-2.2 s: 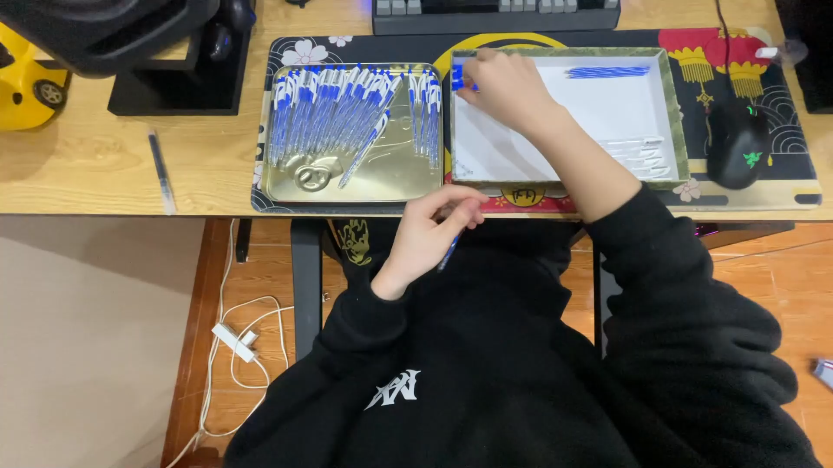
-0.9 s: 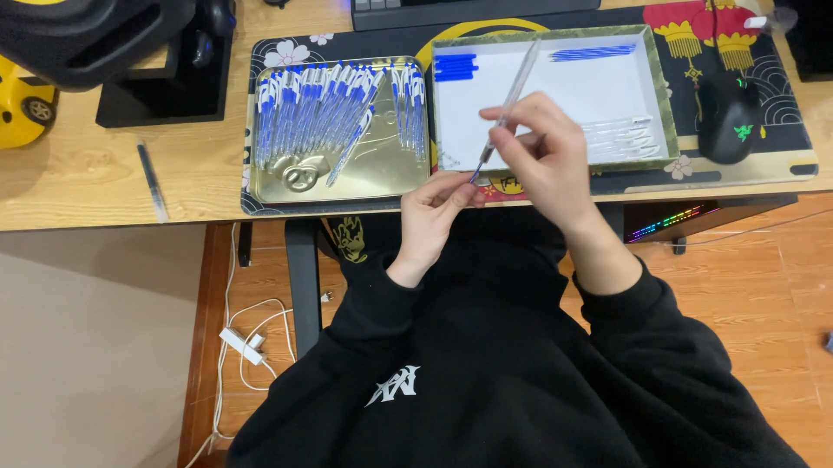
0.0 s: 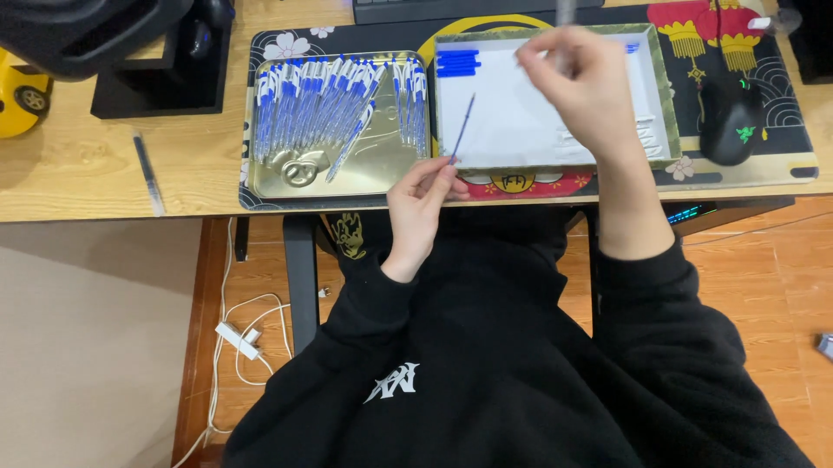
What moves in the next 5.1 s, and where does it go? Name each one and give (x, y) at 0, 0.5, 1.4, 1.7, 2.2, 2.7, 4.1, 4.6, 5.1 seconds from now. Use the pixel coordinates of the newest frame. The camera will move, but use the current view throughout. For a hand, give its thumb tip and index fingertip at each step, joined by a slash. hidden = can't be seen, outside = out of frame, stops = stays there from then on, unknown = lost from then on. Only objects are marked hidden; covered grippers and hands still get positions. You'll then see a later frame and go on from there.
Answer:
clear pen with white clip: (565, 26) (458, 120) (498, 98) (585, 53) (574, 104) (627, 67) (602, 119) stops
thin blue ink refill: (463, 126) (422, 124) (475, 113) (578, 68) (588, 77) stops
black computer mouse: (730, 118) (730, 118) (730, 118) (730, 118) hidden hidden (728, 105) (726, 102) (716, 124)
left hand: (452, 171)/(457, 159) (417, 157)/(421, 143) (450, 174)/(453, 158) (444, 167)/(451, 156) (442, 166)/(452, 156) (444, 168)/(456, 160) (459, 180)/(468, 167) (461, 177)/(465, 161) (470, 191)/(478, 175)
right hand: (524, 56)/(521, 59) (461, 152)/(468, 149) (491, 129)/(492, 121) (611, 57)/(615, 57) (598, 115)/(602, 108) (624, 74)/(610, 74) (718, 114)/(758, 82) (710, 113)/(740, 79) (496, 210)/(488, 202)

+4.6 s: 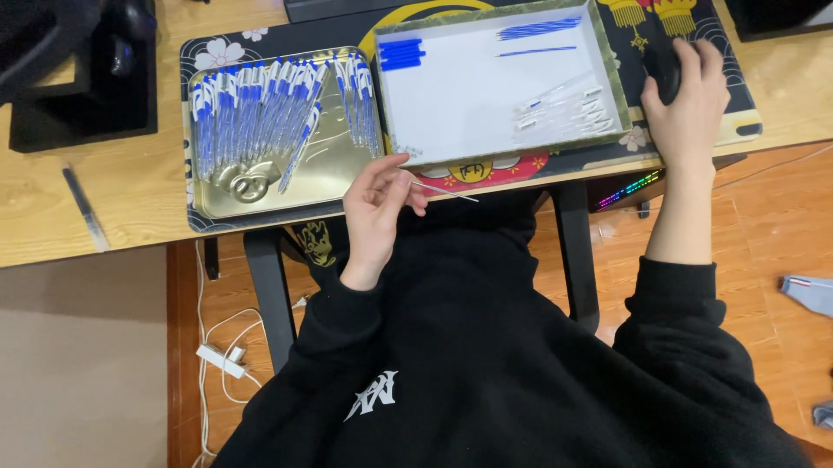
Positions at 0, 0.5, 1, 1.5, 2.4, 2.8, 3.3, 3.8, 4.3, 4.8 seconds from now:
clear pen with white clip: hidden hidden hidden (286, 96) (350, 162) (400, 194) (420, 210) (427, 230) (426, 212) (428, 213)
blue plastic pen plunger: hidden hidden hidden (284, 54) (329, 122) (369, 183) (401, 200) (425, 225) (425, 209) (429, 211)
thin metal pick tool: (446, 191) (438, 194) hidden hidden hidden (431, 202) (464, 213) (468, 227) (470, 207) (473, 208)
black computer mouse: (664, 68) (662, 91) stops
left hand: (407, 175)/(410, 157) (419, 188)/(426, 170) (306, 133)/(287, 130) (282, 135)/(279, 111) (338, 153)/(360, 129) (399, 197)/(388, 164) (424, 211)/(422, 181) (434, 241)/(441, 213) (435, 216)/(435, 188) (433, 212)/(437, 195)
right hand: (652, 80)/(676, 43) (447, 205)/(437, 198) (532, 118)/(517, 108) (413, 91)/(416, 94) (419, 131)/(391, 146) (423, 203)/(417, 193) (437, 208)/(428, 203) (450, 236)/(448, 233) (448, 211)/(443, 203) (446, 206)/(444, 204)

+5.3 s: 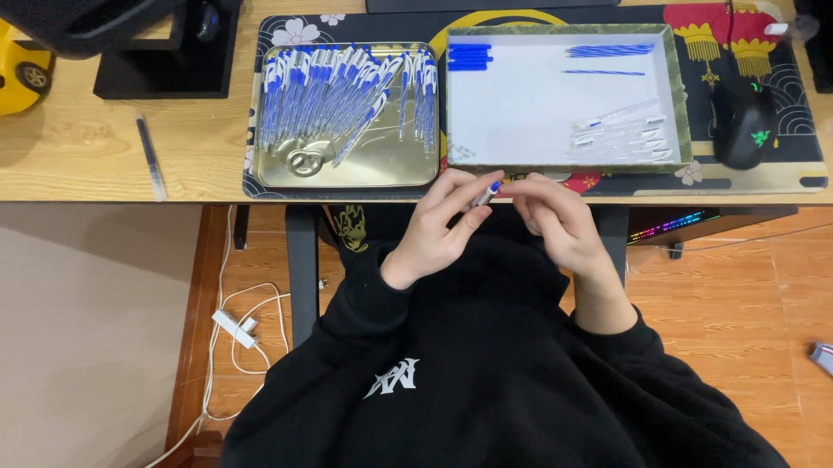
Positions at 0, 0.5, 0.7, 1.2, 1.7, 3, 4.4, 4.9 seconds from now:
clear pen with white clip: (479, 200) (478, 205) (483, 204) (494, 212) (474, 198) (485, 191) (485, 193) (455, 201)
blue plastic pen plunger: (495, 187) (502, 200) (503, 200) (474, 189) (444, 177) (469, 187) (457, 204) (452, 200)
thin metal pick tool: hidden hidden hidden hidden (519, 214) (540, 192) (521, 208) (577, 180)
left hand: (491, 204)/(500, 172) (497, 205)/(501, 188) (492, 207)/(503, 188) (505, 213)/(521, 193) (464, 185)/(463, 170) (488, 192)/(494, 177) (486, 199)/(482, 187) (470, 200)/(472, 187)
right hand: (536, 194)/(503, 191) (504, 193)/(503, 191) (497, 201)/(496, 188) (511, 202)/(509, 200) (524, 187)/(532, 154) (511, 188)/(509, 181) (493, 200)/(485, 194) (548, 190)/(522, 203)

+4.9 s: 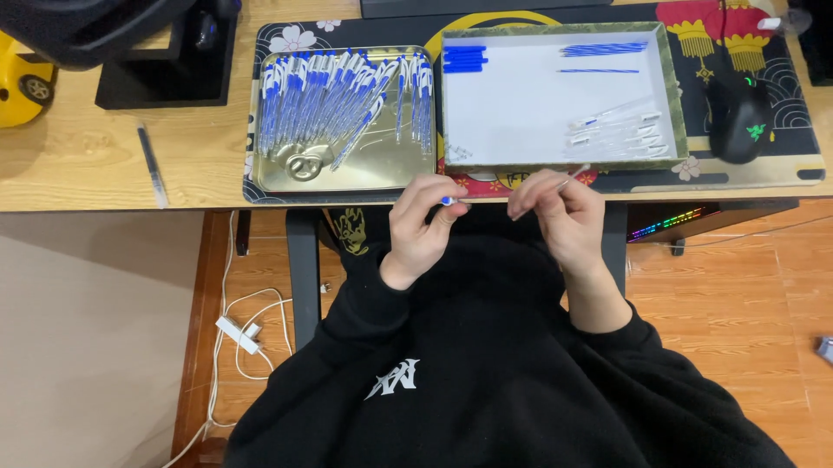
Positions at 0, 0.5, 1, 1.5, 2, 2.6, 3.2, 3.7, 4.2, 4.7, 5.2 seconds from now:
clear pen with white clip: (450, 202) (499, 215) (468, 233) hidden hidden hidden (464, 196) (495, 126) (552, 63) (627, 79) (569, 118)
thin blue ink refill: hidden hidden hidden hidden hidden hidden hidden hidden (485, 141) (485, 120) (489, 123)
blue plastic pen plunger: (446, 200) (513, 211) (494, 205) (544, 180) (496, 71) (451, 61) (466, 70) stops
thin metal pick tool: (570, 178) hidden hidden hidden (493, 75) (455, 69) hidden hidden hidden hidden hidden
left hand: (465, 200)/(466, 187) (498, 216)/(516, 202) (480, 205)/(498, 213) (479, 201)/(497, 208) (500, 222)/(508, 227) (510, 236)/(512, 239) (411, 155)/(426, 148) (454, 162)/(458, 150) (468, 167)/(474, 153) stops
right hand: (541, 189)/(517, 202) (509, 211)/(507, 201) (500, 189)/(492, 190) (548, 174)/(545, 175) (494, 75)/(483, 67) (453, 67)/(465, 61) (483, 139)/(464, 144) (474, 147)/(471, 131) (522, 91)/(519, 78) (579, 93)/(569, 85) (507, 101)/(512, 105)

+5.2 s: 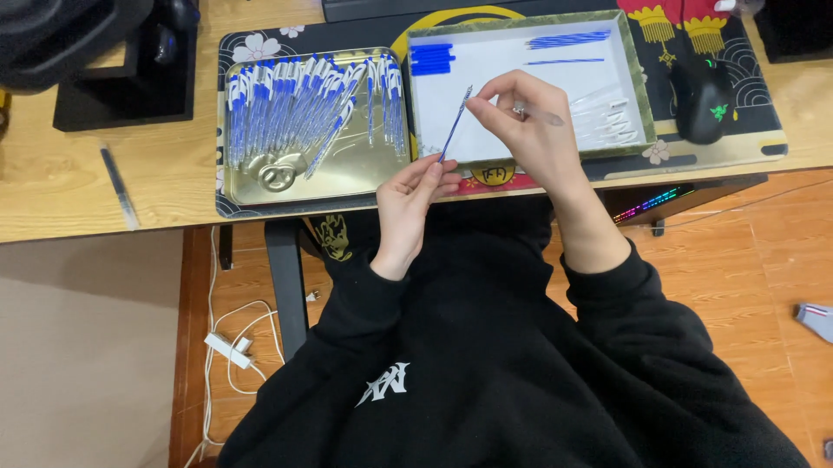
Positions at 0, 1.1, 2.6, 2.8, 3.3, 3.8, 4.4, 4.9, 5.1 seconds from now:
clear pen with white clip: (534, 113) (469, 121) (563, 72) (578, 78) (598, 129) hidden hidden hidden hidden
thin blue ink refill: (456, 124) (400, 123) (561, 51) (567, 73) stops
clear pen with white clip: (331, 139) (331, 139) (331, 139) (331, 139) (330, 138) (337, 130) (477, 209) (454, 197) (458, 208)
thin metal pick tool: hidden hidden hidden hidden hidden hidden hidden (545, 194) (525, 207)
left hand: (438, 167)/(443, 154) (399, 155)/(401, 139) (388, 159)/(392, 140) (363, 150)/(362, 129) (323, 141)/(322, 131) (325, 143)/(329, 132) (475, 218)/(475, 206) (457, 207)/(461, 188) (471, 209)/(467, 186)
right hand: (471, 101)/(477, 104) (463, 136)/(475, 138) (584, 55)/(581, 42) (591, 83)/(594, 70) (606, 137)/(598, 134) (614, 109)/(605, 100) (467, 216)/(463, 192) (529, 188)/(490, 179) (499, 202)/(478, 203)

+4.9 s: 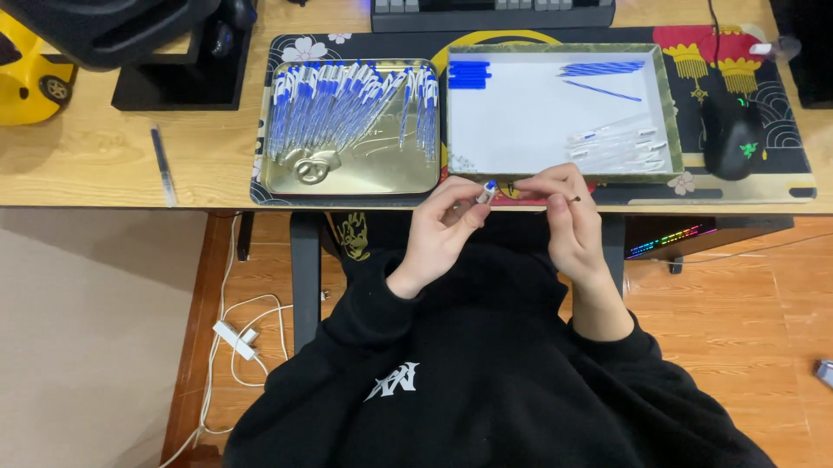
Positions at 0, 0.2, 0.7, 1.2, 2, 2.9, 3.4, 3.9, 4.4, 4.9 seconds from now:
clear pen with white clip: (484, 196) (486, 208) (491, 227) (471, 199) (483, 207) (485, 211) (492, 224) (478, 210) (494, 212) (474, 208)
thin metal pick tool: (574, 199) (553, 211) (505, 237) (518, 210) (523, 218) hidden hidden (566, 202) (521, 215) hidden
left hand: (486, 205)/(492, 188) (499, 209)/(497, 187) (499, 242)/(502, 215) (480, 195)/(472, 155) (489, 211)/(485, 182) (496, 218)/(497, 191) (505, 229)/(512, 204) (477, 201)/(481, 179) (484, 205)/(481, 182) (482, 210)/(483, 195)
right hand: (559, 192)/(521, 181) (528, 203)/(508, 204) (537, 209)/(517, 234) (506, 205)/(491, 198) (508, 211)/(493, 204) (553, 195)/(523, 194) (513, 211)/(509, 208) (554, 194)/(525, 176) (504, 208)/(506, 202) (494, 209)/(490, 208)

